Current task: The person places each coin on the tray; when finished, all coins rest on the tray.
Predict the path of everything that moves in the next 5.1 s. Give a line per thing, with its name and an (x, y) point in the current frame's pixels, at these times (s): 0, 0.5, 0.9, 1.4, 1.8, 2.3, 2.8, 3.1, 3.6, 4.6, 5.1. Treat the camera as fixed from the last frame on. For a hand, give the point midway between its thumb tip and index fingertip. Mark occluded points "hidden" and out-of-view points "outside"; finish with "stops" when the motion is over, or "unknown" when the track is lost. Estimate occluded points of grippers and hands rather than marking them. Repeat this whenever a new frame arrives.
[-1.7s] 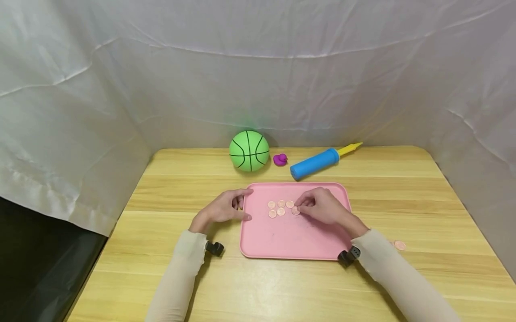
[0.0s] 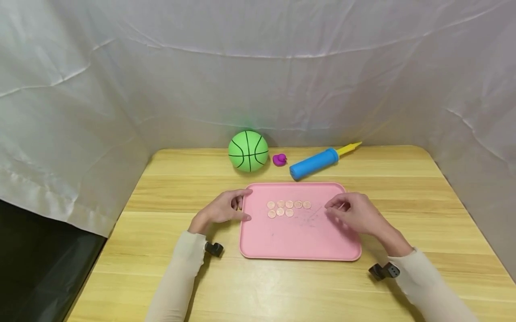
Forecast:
copper coin: (388, 244) (388, 244) (388, 244) (388, 244) (388, 244) (388, 244) (388, 240) (387, 239) (382, 239) (336, 212) (317, 214)
right hand: (329, 210) (344, 211) (355, 213) (373, 219) (381, 230) (385, 239) (383, 235) (382, 235) (381, 240) (339, 210) (319, 213)

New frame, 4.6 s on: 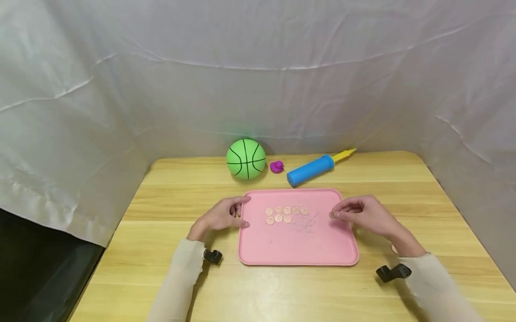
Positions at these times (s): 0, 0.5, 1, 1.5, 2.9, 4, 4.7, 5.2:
copper coin: (333, 216) (314, 219) (304, 219) (297, 217) stops
right hand: (336, 214) (317, 217) (307, 217) (299, 216) (336, 208) (374, 223) (392, 241) (390, 245)

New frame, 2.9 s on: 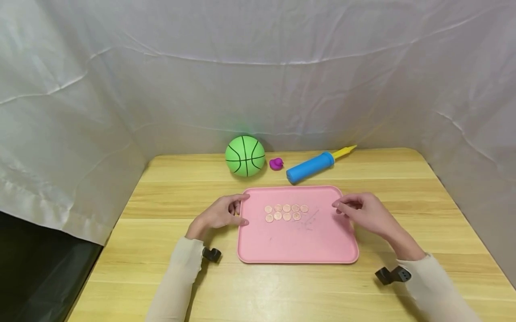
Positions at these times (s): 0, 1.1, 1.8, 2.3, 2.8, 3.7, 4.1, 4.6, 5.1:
copper coin: (396, 247) (396, 247) (396, 247) (396, 245) (389, 236) (354, 222) (339, 215) (321, 214) (311, 214)
right hand: (336, 206) (374, 221) (393, 239) (390, 243) (391, 238) (356, 221) (341, 215) (322, 214) (313, 213)

